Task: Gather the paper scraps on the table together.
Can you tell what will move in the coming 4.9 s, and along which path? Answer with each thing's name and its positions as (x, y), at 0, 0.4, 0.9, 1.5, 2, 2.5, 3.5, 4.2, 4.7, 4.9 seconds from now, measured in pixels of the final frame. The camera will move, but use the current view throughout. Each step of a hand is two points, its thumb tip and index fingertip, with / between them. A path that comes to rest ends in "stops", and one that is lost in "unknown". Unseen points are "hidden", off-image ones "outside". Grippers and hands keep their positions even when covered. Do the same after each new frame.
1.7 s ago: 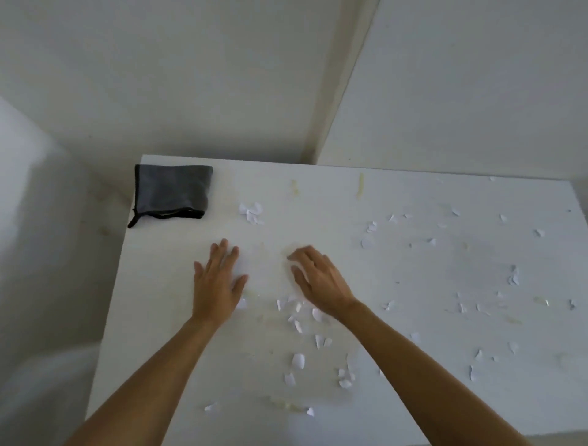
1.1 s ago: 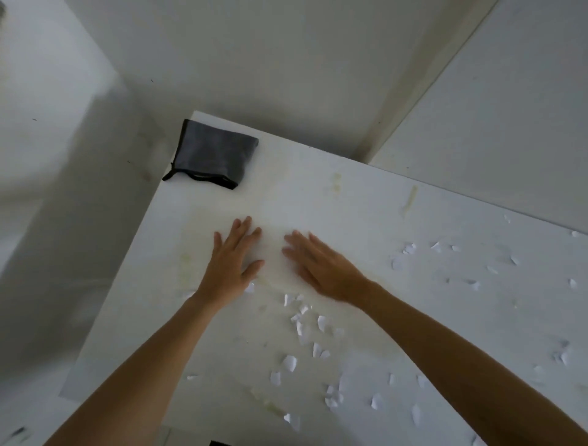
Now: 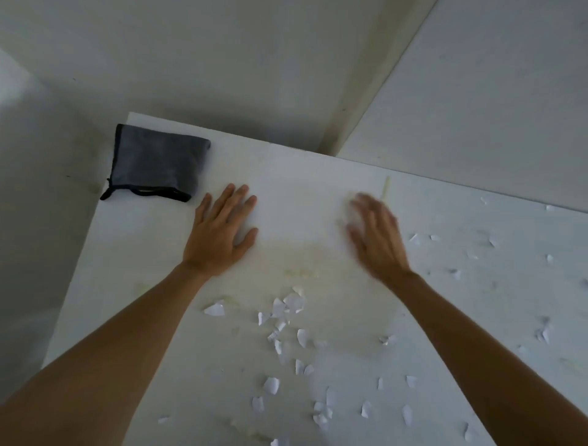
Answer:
white and yellow paper scraps: (287, 331) (290, 332) (285, 325) (271, 333) (276, 326) (260, 320) (262, 355) (268, 348) (270, 359) (271, 353)
left hand: (253, 227)/(250, 196) (252, 227)/(249, 196) (251, 229)/(246, 201) (222, 259)/(243, 235) (203, 367)/(213, 352) (118, 372)/(118, 353) (129, 369)/(119, 338) (122, 369)/(118, 339) (123, 369)/(117, 339) (139, 375)/(133, 342)
right hand: (350, 222)/(356, 200) (314, 285)/(316, 251) (304, 297)/(305, 267) (280, 353)/(277, 322) (308, 379)/(317, 347) (272, 347)/(280, 317) (169, 370)/(174, 338) (211, 376)/(228, 353) (227, 374)/(243, 349) (226, 363)/(232, 330)

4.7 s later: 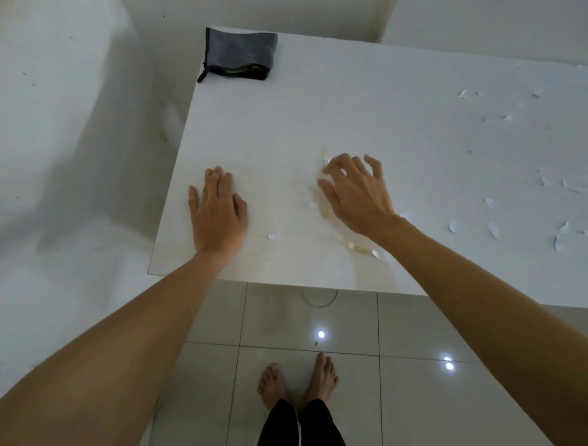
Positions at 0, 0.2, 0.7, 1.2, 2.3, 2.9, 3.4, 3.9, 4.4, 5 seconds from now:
white and yellow paper scraps: (354, 195) (352, 195) (363, 202) (365, 197) (338, 202) (366, 201) (362, 211) (362, 211) (362, 211) (340, 195)
left hand: (233, 197)/(224, 177) (247, 200)/(238, 177) (244, 199)/(242, 180) (243, 203)/(241, 181) (298, 199)/(289, 175) (292, 198)/(289, 174) (324, 209)/(316, 188) (321, 209)/(316, 188) (316, 208)/(317, 188) (310, 204)/(310, 187)
right hand: (326, 181)/(332, 174) (322, 178)/(319, 164) (307, 252)/(310, 219) (355, 253)/(355, 215) (360, 177)/(356, 167) (348, 211)/(324, 198) (482, 218)/(491, 205) (440, 198)/(444, 184) (391, 267)/(422, 222) (352, 209)/(371, 172)

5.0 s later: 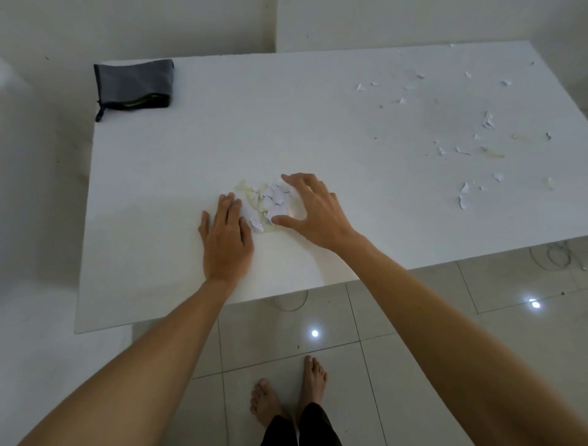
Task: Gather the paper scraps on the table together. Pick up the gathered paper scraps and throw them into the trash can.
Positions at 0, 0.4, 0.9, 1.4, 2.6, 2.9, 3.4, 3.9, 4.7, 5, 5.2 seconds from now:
white and yellow paper scraps: (266, 204) (266, 211) (289, 196) (289, 207) (274, 221) stops
white and yellow paper scraps: (474, 142) (474, 142) (474, 142) (474, 142) (474, 142) (474, 142) (474, 142) (477, 127) (487, 141) (498, 131) (498, 130)
left hand: (236, 220)/(234, 203) (230, 220)/(217, 197) (231, 221)/(218, 198) (231, 221)/(219, 198) (283, 159)/(280, 147) (328, 139)/(327, 128) (364, 97)/(350, 85) (440, 81)/(429, 75) (458, 77)/(440, 68) (495, 87)/(479, 76) (490, 64)/(475, 60)
right hand: (274, 216)/(286, 177) (268, 198)/(264, 184) (265, 228)/(255, 213) (306, 202)/(292, 182) (370, 174)/(363, 165) (413, 151)/(407, 140) (480, 106)/(478, 93) (512, 83)/(512, 76) (522, 75)/(514, 67) (541, 72)/(544, 58) (541, 72)/(543, 63)

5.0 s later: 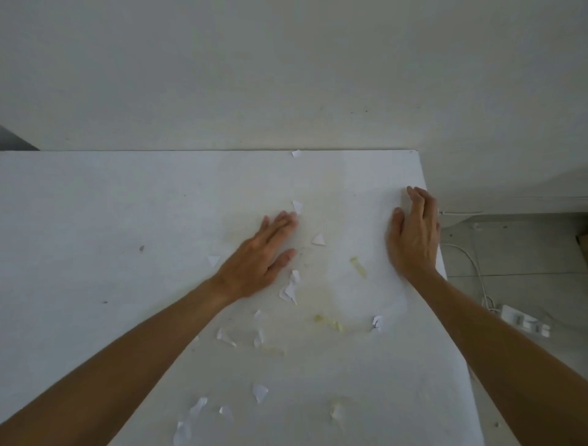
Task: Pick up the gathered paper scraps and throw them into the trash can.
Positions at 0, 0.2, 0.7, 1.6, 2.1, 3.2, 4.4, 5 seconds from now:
white and yellow paper scraps: (285, 313) (287, 311) (289, 304) (284, 304) (284, 316) (284, 319) (270, 373) (277, 338)
left hand: (292, 246)/(293, 217) (300, 206)/(300, 188) (348, 192)/(357, 171) (296, 180)/(307, 165) (292, 217)/(299, 197) (261, 278)/(264, 251) (273, 348)/(267, 336) (344, 320)/(335, 282)
right hand: (401, 212)/(411, 191) (401, 212)/(414, 195) (398, 217)/(418, 198) (382, 220)/(392, 196) (383, 221)/(392, 196) (379, 249)/(374, 227) (386, 253)/(373, 229) (412, 278)/(398, 251)

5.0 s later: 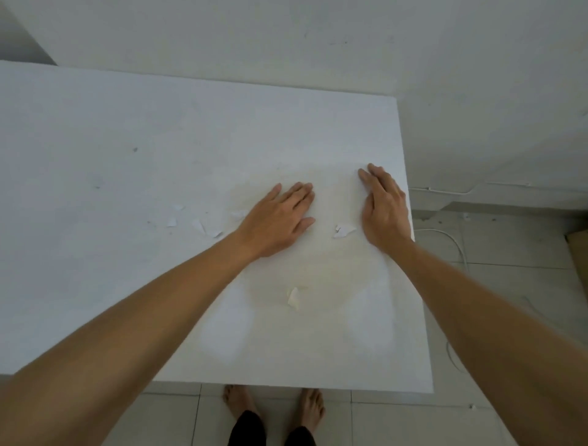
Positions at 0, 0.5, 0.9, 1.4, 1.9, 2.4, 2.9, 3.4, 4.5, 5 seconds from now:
white and yellow paper scraps: (248, 235) (228, 241) (219, 238) (206, 234) (225, 219) (232, 216) (242, 220) (234, 236) (236, 232) (242, 242)
left hand: (309, 218)/(307, 193) (339, 260)/(337, 230) (265, 238)/(250, 224) (267, 230)/(259, 213) (189, 247)/(156, 230) (179, 206)/(174, 188) (220, 208)/(225, 189) (149, 235)/(159, 219) (167, 234)/(168, 211) (188, 229)/(181, 209)
right hand: (377, 197)/(367, 172) (377, 196)/(366, 172) (379, 195)/(367, 172) (375, 197)/(366, 173) (354, 190)/(362, 171) (300, 182)/(302, 161) (303, 182)/(303, 162) (305, 182)/(304, 163) (214, 250)/(213, 242) (244, 222)/(222, 212)

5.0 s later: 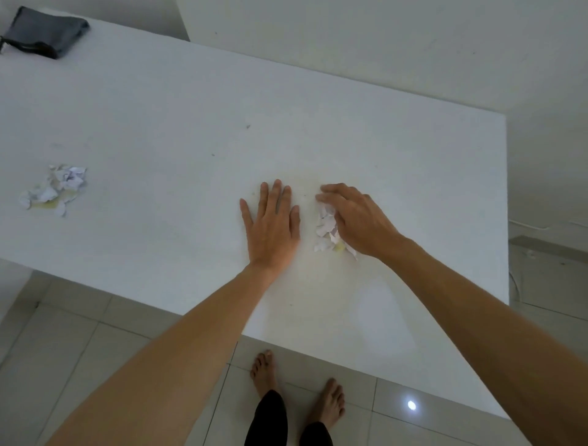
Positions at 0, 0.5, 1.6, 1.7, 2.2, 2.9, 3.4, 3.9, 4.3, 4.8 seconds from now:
white and yellow paper scraps: (330, 230) (334, 242) (325, 245) (330, 242) (340, 235) (333, 235) (314, 232) (332, 233) (330, 237) (320, 231)
left hand: (290, 208)/(283, 188) (290, 211)/(285, 189) (273, 208)/(273, 185) stops
right hand: (342, 212)/(321, 198) (363, 230)/(343, 214) (321, 245)/(313, 232) (330, 244)/(320, 232) (328, 247)/(336, 216) (344, 266)/(360, 229) (296, 246)/(313, 202) (332, 229)/(322, 225) (337, 259)/(347, 203) (300, 252)/(334, 204)

